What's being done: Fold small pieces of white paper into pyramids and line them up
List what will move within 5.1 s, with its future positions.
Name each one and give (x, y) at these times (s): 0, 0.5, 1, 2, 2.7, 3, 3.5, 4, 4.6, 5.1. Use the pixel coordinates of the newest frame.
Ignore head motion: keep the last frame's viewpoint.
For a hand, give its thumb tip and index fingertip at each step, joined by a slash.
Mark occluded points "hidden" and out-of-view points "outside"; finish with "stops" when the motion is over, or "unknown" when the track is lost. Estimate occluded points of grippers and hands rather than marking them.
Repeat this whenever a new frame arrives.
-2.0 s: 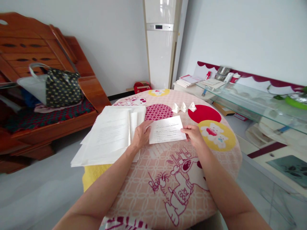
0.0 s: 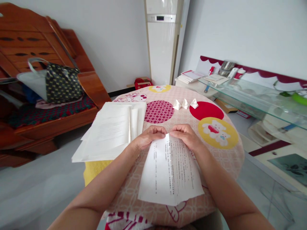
white printed paper: (170, 169) (171, 171) (171, 171) (170, 168) (175, 143) (176, 143) (176, 143) (177, 141) stops
left hand: (167, 137)/(165, 138) (168, 137)/(165, 140) (169, 136)/(166, 138) (167, 136)/(163, 139) (161, 130)/(163, 125) (166, 138)/(165, 128) stops
right hand: (170, 133)/(173, 138) (168, 138)/(173, 143) (168, 138)/(172, 142) (170, 136)/(172, 140) (186, 127)/(189, 128) (188, 124)/(194, 129) (189, 126)/(193, 131) (192, 130)/(197, 136) stops

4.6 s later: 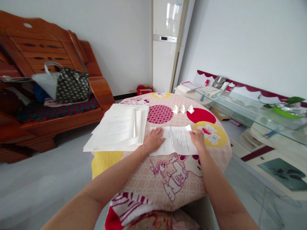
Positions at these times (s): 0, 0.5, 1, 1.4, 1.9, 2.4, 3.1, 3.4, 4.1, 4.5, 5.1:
white printed paper: (175, 141) (176, 141) (184, 140) (185, 140) (185, 140) (186, 139) (188, 138) (188, 138) (187, 139) (187, 138) (174, 133)
white paper half with sparse print: hidden hidden hidden hidden hidden (164, 140) (164, 139) (163, 141) (152, 130) (148, 123) (147, 123)
left hand: (164, 138)/(163, 131) (164, 138)/(164, 131) (165, 141)/(164, 133) (165, 142)/(164, 133) (165, 142)/(164, 133) (165, 142)/(164, 133) (165, 142)/(164, 133) (161, 135)/(160, 128) (143, 115)/(147, 115) (143, 108)/(144, 104) (164, 139)/(170, 137)
right hand: (190, 131)/(191, 138) (190, 131)/(192, 137) (193, 137)/(195, 143) (193, 136)/(197, 143) (194, 141)/(198, 147) (195, 141)/(196, 145) (197, 140)/(198, 144) (196, 140)/(197, 144) (195, 141)/(196, 144) (195, 139)/(195, 143) (182, 132)/(183, 136)

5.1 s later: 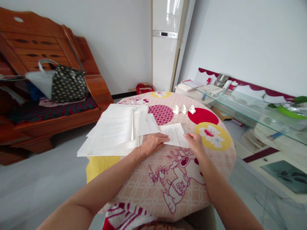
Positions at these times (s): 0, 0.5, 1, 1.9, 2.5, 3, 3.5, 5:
white printed paper: (175, 135) (174, 140) stops
left hand: (164, 142)/(170, 140) (164, 141)/(159, 147) (161, 138)/(159, 126) (162, 138)/(159, 127) (162, 138)/(160, 128) (162, 138)/(160, 128) (162, 138)/(167, 134) (168, 144)/(173, 140)
right hand: (184, 134)/(185, 138) (183, 143)/(185, 146) (179, 139)/(179, 133) (179, 139)/(178, 140) (179, 139)/(178, 139) (179, 139)/(178, 139) (179, 139)/(178, 139) (175, 144)/(173, 145)

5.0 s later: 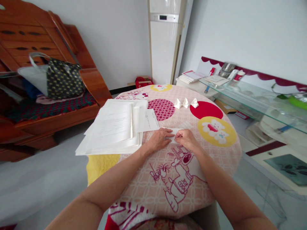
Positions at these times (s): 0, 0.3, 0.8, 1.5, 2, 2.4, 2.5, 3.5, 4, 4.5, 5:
left hand: (169, 140)/(175, 136) (168, 140)/(174, 137) (169, 140)/(174, 135) (163, 141)/(171, 136) (159, 132)/(169, 129) (160, 136)/(173, 131) (160, 138)/(173, 131) (168, 147)/(170, 149) (167, 136)/(166, 137) (164, 134)/(165, 127) (164, 135)/(165, 126)
right hand: (176, 140)/(174, 141) (174, 142)/(173, 143) (188, 143)/(188, 145) (177, 141)/(176, 142) (175, 143)/(175, 144) (177, 141)/(175, 143) (179, 139)/(176, 141) (177, 145)/(176, 149) (178, 141)/(176, 132) (178, 141)/(174, 139) (178, 141)/(174, 139)

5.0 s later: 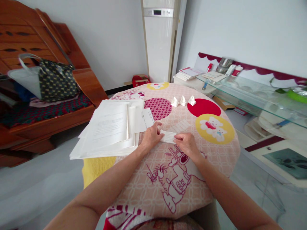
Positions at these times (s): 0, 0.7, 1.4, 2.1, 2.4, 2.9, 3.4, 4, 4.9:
left hand: (161, 134)/(162, 125) (161, 134)/(162, 125) (164, 136)/(167, 135) (165, 140)/(167, 133) (165, 140)/(167, 133) (164, 140)/(167, 133) (156, 140)/(167, 134) (166, 141)/(171, 130) (164, 138)/(170, 133)
right hand: (176, 140)/(172, 138) (176, 141)/(172, 141) (176, 141)/(173, 141) (171, 140)/(174, 136) (171, 141)/(174, 136) (179, 143)/(174, 138) (179, 143)/(174, 138) (176, 132)/(176, 135) (175, 133)/(175, 136)

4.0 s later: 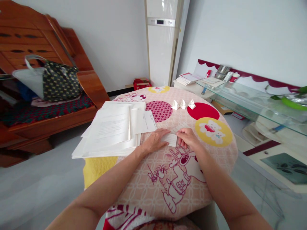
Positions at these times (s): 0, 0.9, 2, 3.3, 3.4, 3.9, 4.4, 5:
left hand: (167, 143)/(171, 132) (164, 140)/(171, 135) (168, 145)/(170, 149) (168, 138)/(166, 138) stops
right hand: (176, 134)/(176, 137) (176, 135)/(176, 138) (181, 136)/(178, 131) (178, 145)/(174, 150) (178, 145)/(174, 150) (179, 146)/(176, 152) (178, 145)/(174, 150) (177, 146)/(176, 152)

